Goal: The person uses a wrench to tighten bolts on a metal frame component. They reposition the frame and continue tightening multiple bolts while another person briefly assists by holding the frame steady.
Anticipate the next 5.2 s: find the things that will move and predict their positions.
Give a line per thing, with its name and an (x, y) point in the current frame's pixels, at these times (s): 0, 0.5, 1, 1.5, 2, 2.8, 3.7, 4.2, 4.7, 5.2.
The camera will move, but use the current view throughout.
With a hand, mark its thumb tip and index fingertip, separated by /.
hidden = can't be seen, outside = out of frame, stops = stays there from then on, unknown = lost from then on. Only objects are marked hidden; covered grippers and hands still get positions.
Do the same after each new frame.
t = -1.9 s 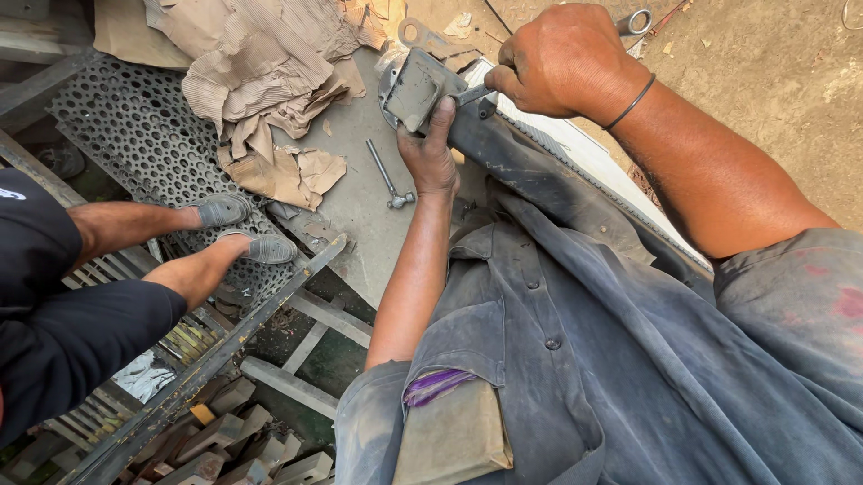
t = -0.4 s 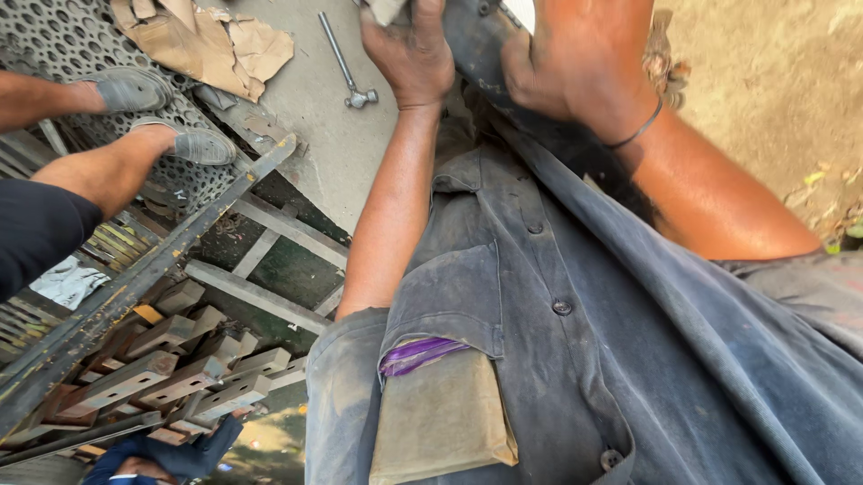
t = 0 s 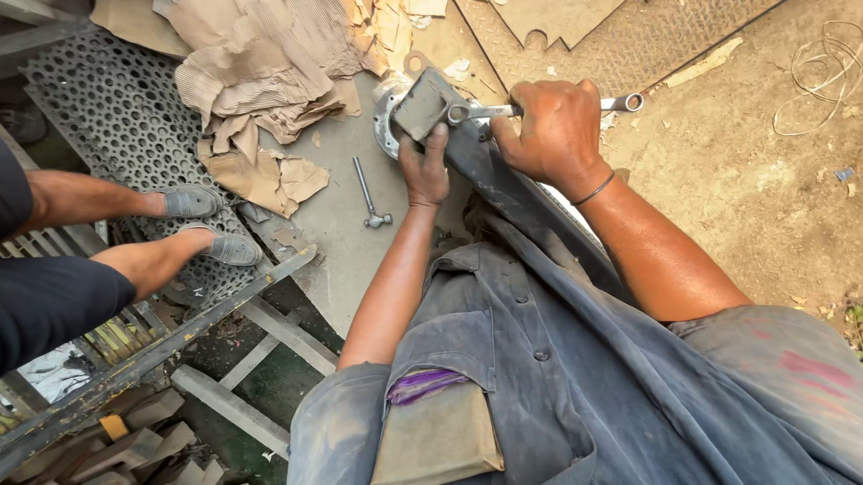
steel double ring wrench: (546, 108) (593, 214) (610, 194) (685, 223) (792, 193) outside (856, 194) (788, 154) (771, 165) (755, 127)
radiator with dark metal frame: (519, 195) (521, 174) (532, 162) (570, 160) (612, 168) (665, 230) (571, 229) (509, 211) (504, 194) (507, 187)
left hand: (440, 132)/(436, 115) (411, 111)/(431, 96) (435, 88)/(455, 83) (544, 152)/(552, 167) (691, 270)/(679, 226) (463, 183)/(467, 187) (452, 232)/(435, 224) (477, 232)/(456, 219) (508, 212)/(476, 201) (511, 197)/(489, 191)
right hand: (499, 124)/(522, 118) (543, 227)/(575, 194) (551, 215)/(585, 178) (650, 241)/(677, 218) (778, 223)/(793, 197) outside outside (769, 162)/(763, 169) (763, 142)/(753, 156) (753, 115)/(747, 140)

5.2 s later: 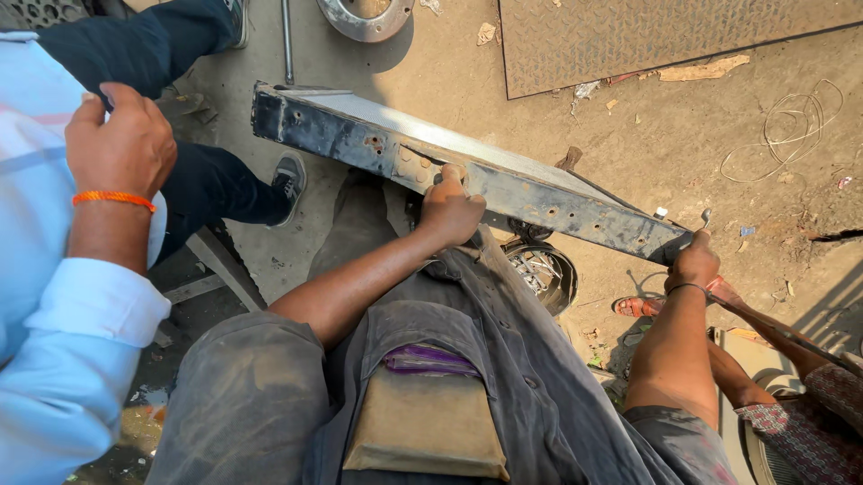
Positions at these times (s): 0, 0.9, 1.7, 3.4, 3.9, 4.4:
steel double ring wrench: (699, 236) (503, 170) (556, 170) hidden hidden hidden
radiator with dark metal frame: (472, 175) (448, 165) (426, 163) (404, 198) stops
left hand: (477, 201)/(456, 177) (509, 209)/(512, 196) (313, 131)/(306, 122) (331, 172)/(320, 166) (333, 174)/(320, 167) (335, 172)/(328, 169)
right hand: (705, 225)/(686, 242) (488, 169)/(497, 172) (540, 185)/(553, 171) unknown

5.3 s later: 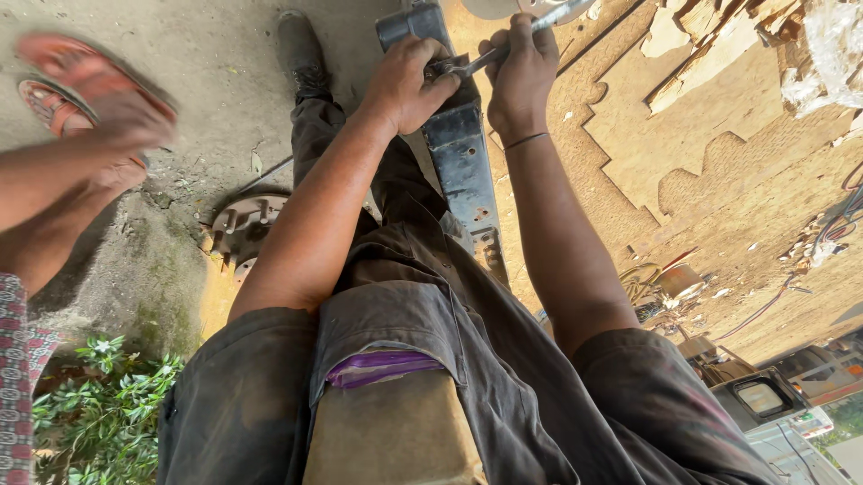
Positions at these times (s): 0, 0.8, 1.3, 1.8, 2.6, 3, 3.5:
steel double ring wrench: (512, 43) (491, 48) (526, 53) hidden hidden (541, 61) (548, 94)
left hand: (452, 76)/(441, 60) (455, 88)/(442, 71) (445, 76)/(436, 63) (448, 82)/(440, 60) (453, 76)/(447, 59) (467, 82)/(459, 67) (473, 78)/(466, 61)
right hand: (518, 6)/(510, 17) (495, 26)/(485, 40) (517, 30)/(507, 40) (420, 29)/(425, 37) unknown

